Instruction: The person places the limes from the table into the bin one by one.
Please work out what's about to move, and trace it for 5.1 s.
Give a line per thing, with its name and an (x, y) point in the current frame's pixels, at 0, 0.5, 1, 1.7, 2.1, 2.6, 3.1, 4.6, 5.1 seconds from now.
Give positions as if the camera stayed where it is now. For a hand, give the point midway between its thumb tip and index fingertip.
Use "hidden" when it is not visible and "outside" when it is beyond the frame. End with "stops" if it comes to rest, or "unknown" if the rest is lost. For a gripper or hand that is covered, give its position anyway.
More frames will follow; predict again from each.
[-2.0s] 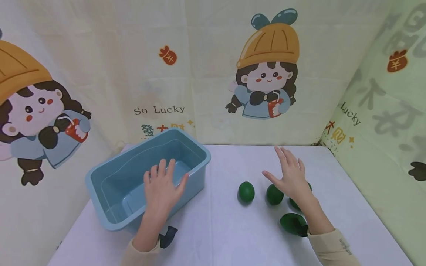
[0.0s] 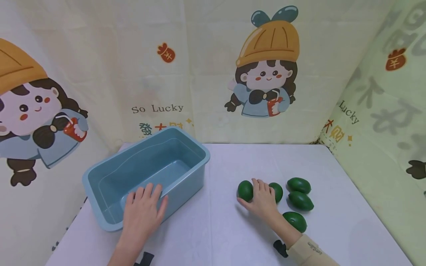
green lime: (245, 191) (245, 191) (246, 193) (245, 192) (245, 192) (244, 187) (244, 176) (226, 152) (219, 147)
right hand: (246, 191) (247, 194) (247, 196) (247, 196) (247, 195) (246, 190) (246, 179) (227, 156) (220, 150)

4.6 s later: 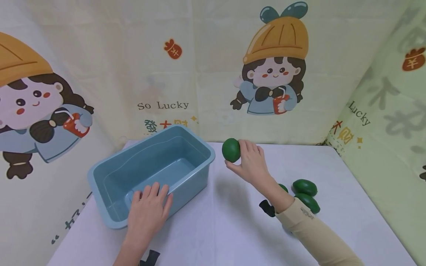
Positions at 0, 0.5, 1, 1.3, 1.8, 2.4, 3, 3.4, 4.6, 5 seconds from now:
green lime: (231, 150) (224, 144) (215, 141) (209, 141) (198, 140) (186, 140) (180, 145) (177, 148) (163, 178) (163, 178)
right hand: (232, 153) (225, 147) (217, 144) (212, 144) (202, 144) (191, 143) (182, 148) (179, 151) (180, 153) (188, 150)

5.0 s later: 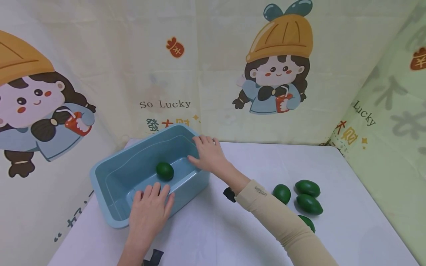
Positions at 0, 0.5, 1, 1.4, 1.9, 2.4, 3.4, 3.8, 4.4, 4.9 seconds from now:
right hand: (190, 148) (202, 148) (212, 153) (224, 158) (240, 169) (253, 180) (278, 196) (283, 202) (291, 211) (296, 217)

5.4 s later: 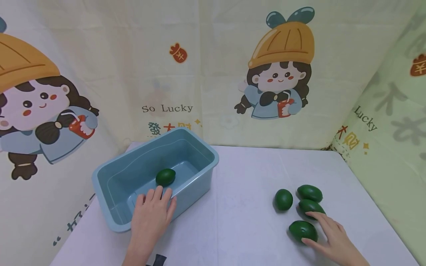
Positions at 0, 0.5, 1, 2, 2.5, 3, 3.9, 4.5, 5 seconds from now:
green lime: (303, 231) (303, 231) (303, 231) (303, 232) (303, 232) (302, 230) (300, 221) (298, 215) (296, 210)
right hand: (308, 229) (309, 234) (308, 236) (307, 239) (307, 239) (307, 238) (306, 229) (303, 223) (302, 218)

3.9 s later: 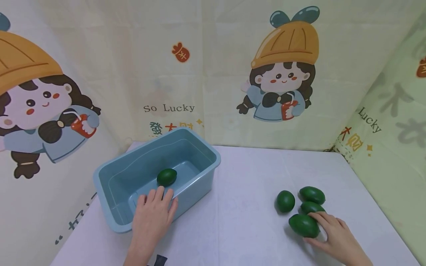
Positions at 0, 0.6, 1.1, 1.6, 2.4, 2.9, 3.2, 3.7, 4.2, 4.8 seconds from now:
green lime: (304, 225) (302, 219) (300, 215) (295, 209) (287, 201) (281, 195) (279, 192) (274, 186) (269, 181) (262, 175)
right hand: (308, 232) (306, 226) (304, 220) (300, 215) (293, 206) (287, 200) (285, 197) (280, 191) (274, 186) (267, 180)

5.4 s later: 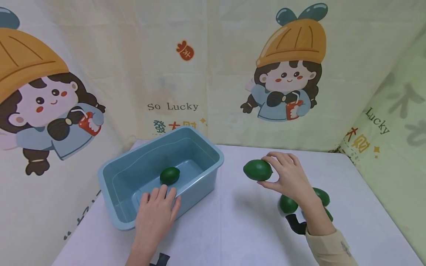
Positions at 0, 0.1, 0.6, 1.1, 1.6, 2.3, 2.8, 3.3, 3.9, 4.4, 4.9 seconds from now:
green lime: (258, 170) (256, 169) (247, 166) (239, 162) (232, 158) (219, 155) (213, 152) (207, 151) (198, 152) (193, 154) (192, 157)
right hand: (262, 174) (259, 173) (251, 169) (242, 165) (236, 160) (223, 157) (217, 154) (210, 152) (200, 154) (195, 155) (193, 158)

